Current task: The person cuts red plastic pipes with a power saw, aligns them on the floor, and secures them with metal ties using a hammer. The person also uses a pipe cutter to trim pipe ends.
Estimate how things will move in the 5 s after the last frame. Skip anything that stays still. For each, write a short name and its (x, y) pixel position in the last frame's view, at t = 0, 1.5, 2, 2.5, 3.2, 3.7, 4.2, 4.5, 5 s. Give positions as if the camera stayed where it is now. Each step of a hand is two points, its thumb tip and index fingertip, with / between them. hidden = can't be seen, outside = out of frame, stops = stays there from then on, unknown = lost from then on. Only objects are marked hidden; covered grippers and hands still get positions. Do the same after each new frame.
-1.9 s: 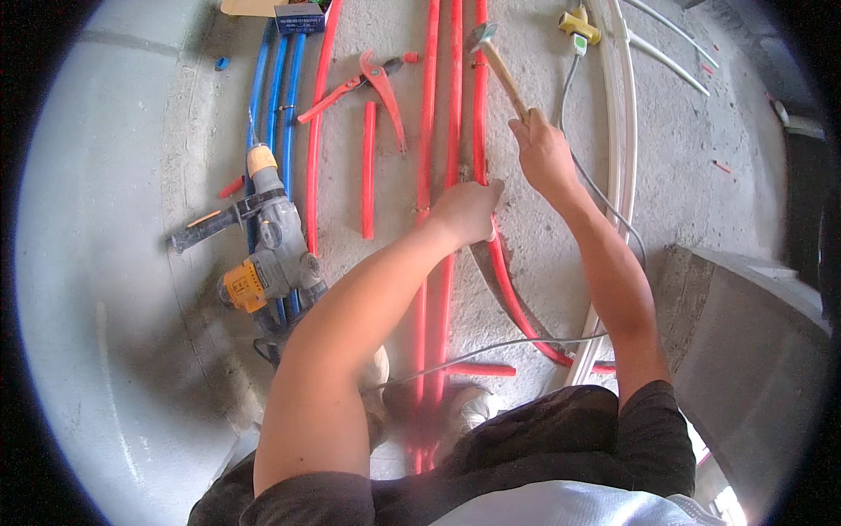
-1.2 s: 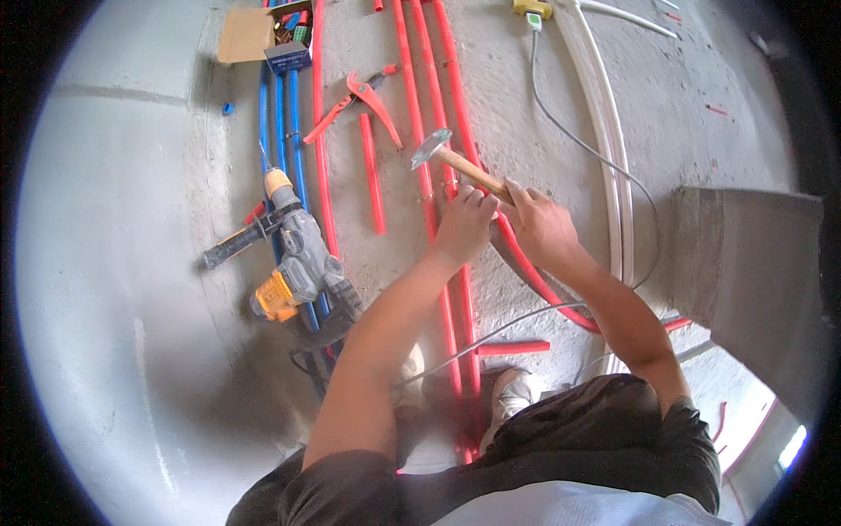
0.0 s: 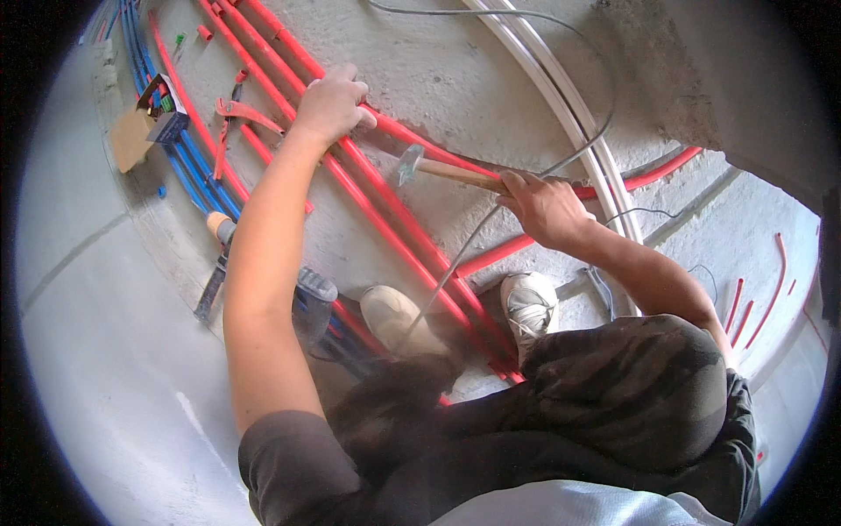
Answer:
wooden-handled hammer: (457, 174) hidden (562, 285) stops
gray and orange corded hammer drill: (289, 283) (305, 248) (615, 190) (609, 165) (569, 113) (586, 155) (582, 124) (572, 131) (568, 94)
left hand: (370, 120)/(356, 101) (276, 362)/(236, 335) (479, 208)/(479, 195) (475, 178)/(478, 182) (422, 151)/(448, 171) (438, 177)/(452, 184) (433, 149)/(453, 170) (423, 149)/(442, 168) (421, 138)/(438, 148)
right hand: (506, 207)/(510, 183) (453, 304)/(428, 251) (695, 346)/(709, 302) (693, 286)/(710, 225) (642, 232)/(666, 118) (664, 250)/(685, 157) (686, 238)/(706, 142) (682, 232)/(695, 144) (694, 145)/(678, 84)

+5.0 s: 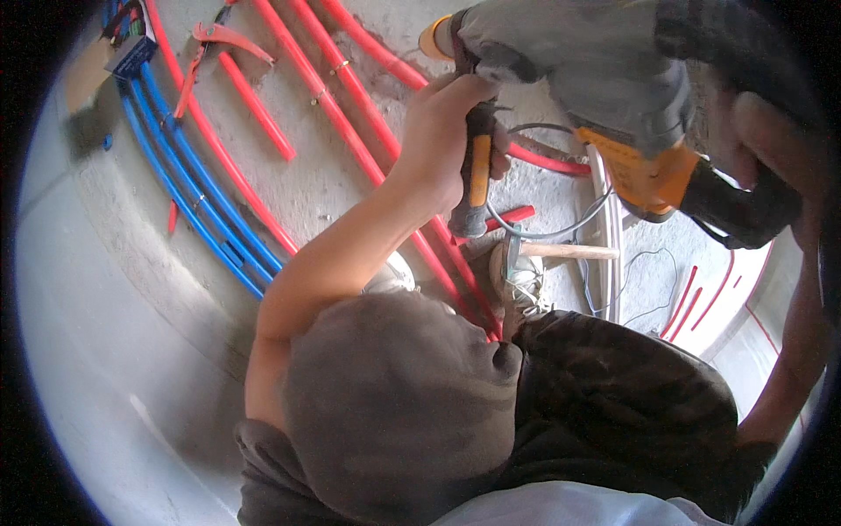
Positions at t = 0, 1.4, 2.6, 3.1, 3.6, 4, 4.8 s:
gray and orange corded hammer drill: (618, 79) (359, 195) stops
long curved red pipe: (410, 76) (410, 76) (403, 62) (364, 43) (398, 74) (405, 75) (415, 83)
left hand: (490, 81)/(495, 96) (275, 239)/(258, 224) (367, 81)/(369, 74) outside (383, 110)/(380, 77) (378, 109)/(381, 89) (384, 113)/(391, 108)
right hand: (718, 145)/(711, 100) (406, 170)/(423, 162) (426, 98)/(411, 85) (387, 92)/(366, 75) (495, 6)/outside (442, 118)/(427, 108) (467, 127)/(462, 120)

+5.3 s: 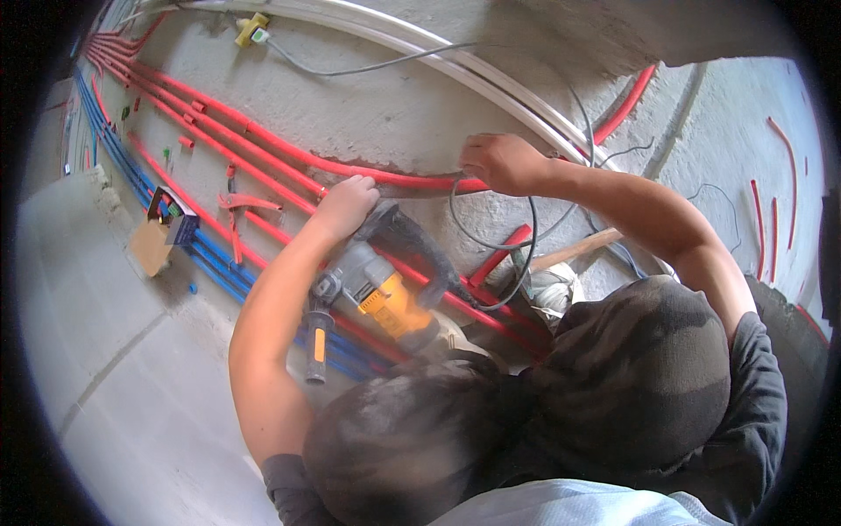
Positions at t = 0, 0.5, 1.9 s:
left hand: (368, 203)/(367, 203) (281, 26)/(273, 26) (317, 239)/(295, 244)
right hand: (473, 172)/(471, 167) (494, 179)/(486, 175) (422, 215)/(435, 217)

